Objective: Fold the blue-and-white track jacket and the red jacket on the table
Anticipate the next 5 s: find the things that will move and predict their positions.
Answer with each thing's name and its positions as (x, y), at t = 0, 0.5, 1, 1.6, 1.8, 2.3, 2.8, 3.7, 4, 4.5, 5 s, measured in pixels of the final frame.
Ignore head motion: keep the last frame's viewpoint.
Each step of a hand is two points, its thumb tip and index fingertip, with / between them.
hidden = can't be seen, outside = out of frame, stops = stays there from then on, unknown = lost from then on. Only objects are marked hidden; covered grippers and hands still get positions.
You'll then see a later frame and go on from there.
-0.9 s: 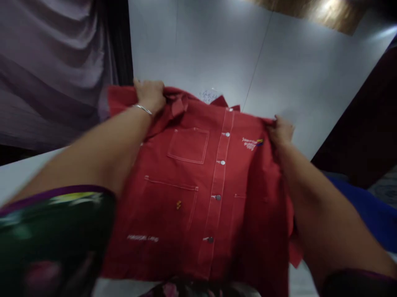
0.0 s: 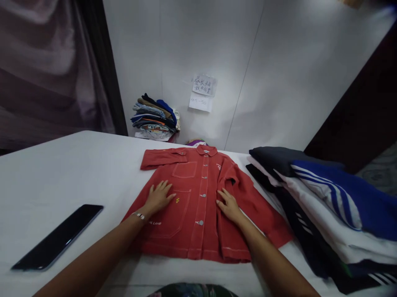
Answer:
red button-up jacket: (197, 200) (198, 200) (198, 197) (203, 197) (201, 196) (200, 198) (191, 196) (190, 199) stops
left hand: (174, 194)/(171, 185) (174, 200)/(172, 194) (223, 217)/(219, 208) (262, 216)/(263, 207) (261, 223)/(262, 213) (244, 204)/(237, 193) (202, 210)/(204, 204) (193, 199)/(196, 202) (200, 193)/(209, 196) (202, 213)/(202, 208) (206, 192)/(204, 181)
right hand: (217, 201)/(217, 191) (257, 207)/(254, 194) (266, 204)/(267, 191) (282, 138)/(283, 131) (278, 142)/(277, 136) (250, 126)/(246, 119) (196, 133)/(194, 128) (215, 203)/(214, 197) (220, 185)/(220, 181) (223, 196)/(224, 183) (208, 179)/(213, 170)

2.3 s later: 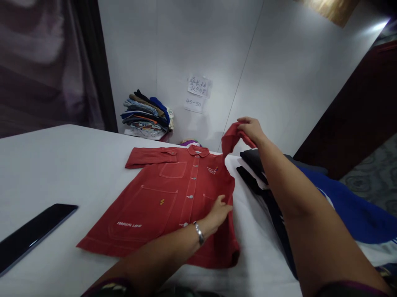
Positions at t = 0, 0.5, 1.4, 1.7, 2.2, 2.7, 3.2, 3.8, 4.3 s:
red button-up jacket: (185, 200) (175, 198) (175, 201) (176, 201) (176, 200) (178, 202) (178, 199) (178, 195) (177, 201)
left hand: (230, 207)/(224, 196) (186, 212)/(189, 206) (176, 201)/(180, 204) (184, 195)/(194, 198) (186, 216)/(187, 211) (193, 194)/(192, 183) (194, 200)/(187, 188) stops
right hand: (239, 128)/(236, 121) (185, 133)/(183, 128) (200, 206)/(200, 199) (208, 186)/(208, 183) (211, 198)/(212, 185) (196, 180)/(202, 172) (200, 172)/(205, 166) (197, 166)/(202, 164) (195, 186)/(200, 180)

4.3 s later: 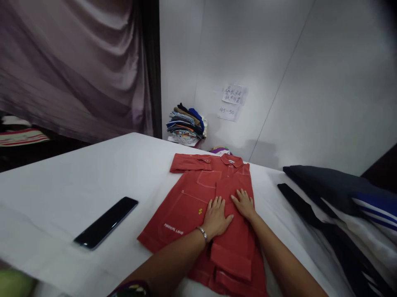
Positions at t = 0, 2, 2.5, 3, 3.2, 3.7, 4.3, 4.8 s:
red button-up jacket: (214, 210) (212, 216) (213, 216) (225, 215) (227, 217) (220, 217) (207, 215) (223, 219)
right hand: (232, 198)/(237, 192) (235, 164)/(226, 163) (232, 135)/(230, 135) (267, 130)/(266, 131) (272, 142)/(269, 141) (250, 126)/(249, 124) (194, 120)/(194, 119) (257, 123)/(255, 124)

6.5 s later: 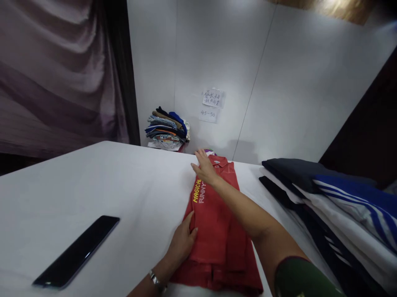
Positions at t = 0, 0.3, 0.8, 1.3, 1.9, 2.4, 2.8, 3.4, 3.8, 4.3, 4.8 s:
red button-up jacket: (216, 213) (211, 207) (213, 209) (216, 214) (204, 223) (188, 226) (192, 222) (195, 236) (194, 237) (195, 239) (208, 237)
left hand: (196, 228)/(194, 211) (196, 234)/(197, 216) (196, 234)/(198, 223) (191, 224)/(182, 212) (172, 229)/(174, 214) (142, 241)/(135, 234) (137, 243)/(136, 235) (153, 216)/(156, 204) (174, 246)/(175, 224) (179, 246)/(178, 222) (135, 248)/(126, 237)
right hand: (192, 164)/(194, 152) (197, 170)/(202, 162) (205, 173)/(208, 171) (244, 213)/(249, 204) (224, 260)/(219, 243) (242, 187)/(245, 186) (239, 173)/(238, 175) (278, 210)/(280, 199) (229, 182)/(234, 174) (234, 186)/(238, 181) (223, 208)/(221, 200)

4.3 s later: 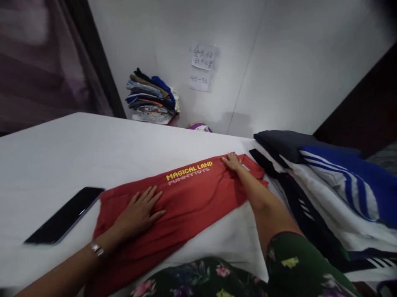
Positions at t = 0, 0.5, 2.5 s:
red button-up jacket: (180, 206) (191, 205) (159, 215)
left hand: (163, 213)/(163, 193) (114, 218)/(106, 208) (93, 200)/(89, 196)
right hand: (221, 160)/(226, 155) (208, 180)/(207, 173) (168, 211)/(170, 193)

